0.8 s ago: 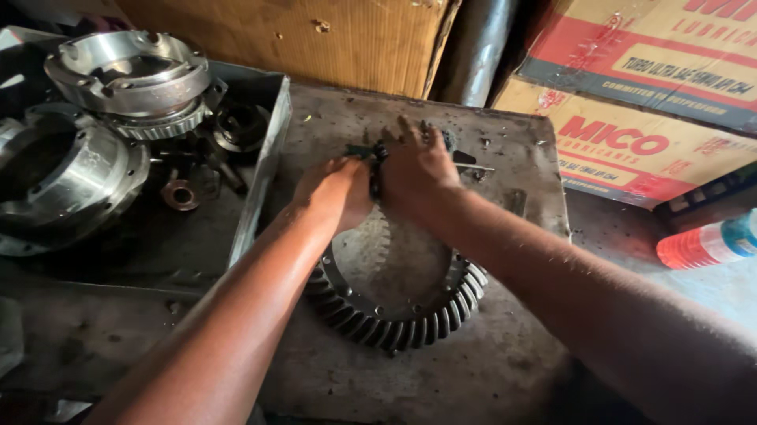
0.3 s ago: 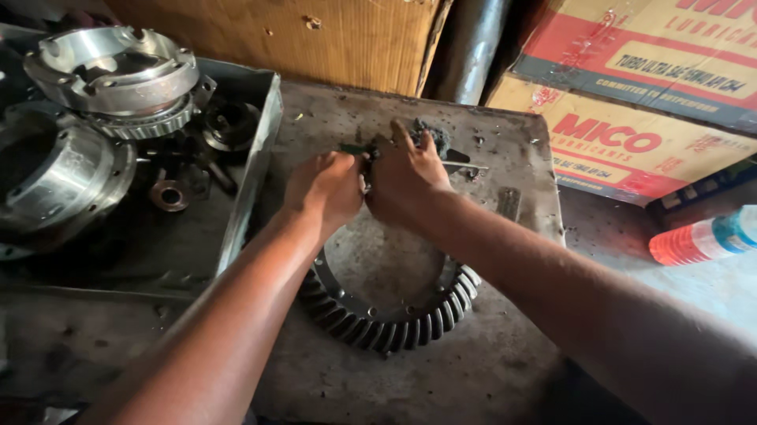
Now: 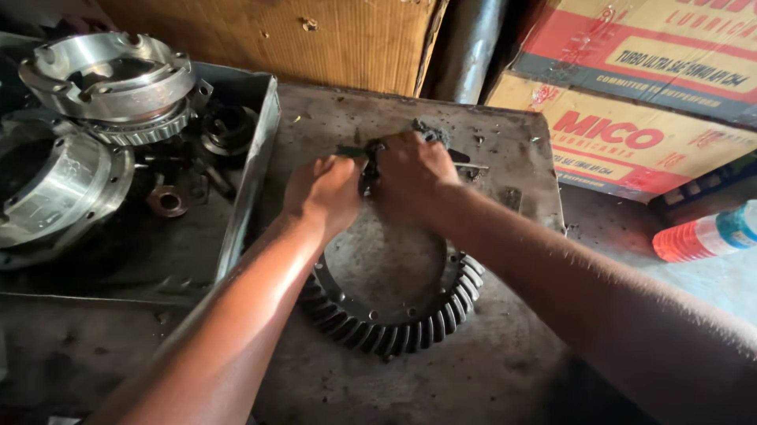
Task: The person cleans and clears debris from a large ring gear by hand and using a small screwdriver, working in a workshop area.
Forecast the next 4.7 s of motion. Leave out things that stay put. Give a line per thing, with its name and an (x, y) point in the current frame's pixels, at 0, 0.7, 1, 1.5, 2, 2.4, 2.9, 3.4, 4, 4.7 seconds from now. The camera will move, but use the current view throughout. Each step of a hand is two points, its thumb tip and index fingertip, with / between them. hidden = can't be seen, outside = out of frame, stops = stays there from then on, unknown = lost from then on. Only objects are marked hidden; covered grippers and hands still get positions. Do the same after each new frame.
left hand: (351, 182)/(352, 177) (366, 193)/(361, 183) (361, 187)/(360, 181) (358, 192)/(352, 191) (346, 193)/(350, 188) (367, 193)/(350, 193) (374, 195)/(362, 185) (378, 188)/(364, 180) (382, 200)/(363, 184) (387, 195)/(376, 172)
right hand: (384, 184)/(392, 163) (384, 187)/(386, 148) (377, 195)/(380, 152) (379, 202)/(391, 161) (374, 198)/(382, 159) (391, 169)/(388, 151) (390, 165)/(386, 152) (407, 162)/(408, 149) (404, 161)/(410, 153) (400, 161)/(397, 146)

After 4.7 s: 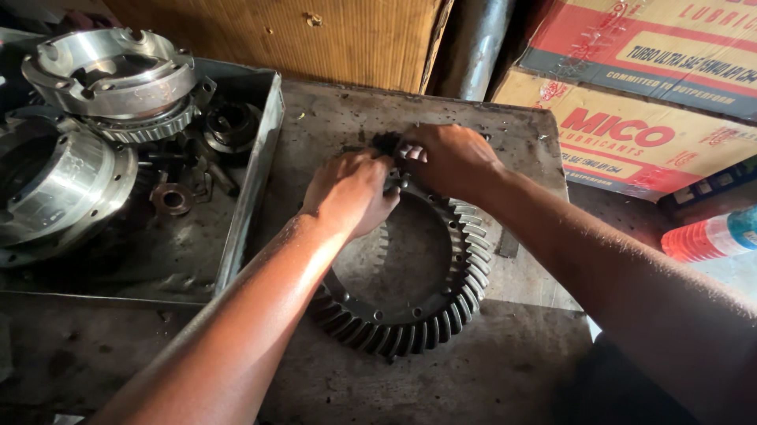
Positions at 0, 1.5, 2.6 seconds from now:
right hand: (406, 159)/(404, 145) (394, 177)/(404, 165) (411, 161)/(417, 153)

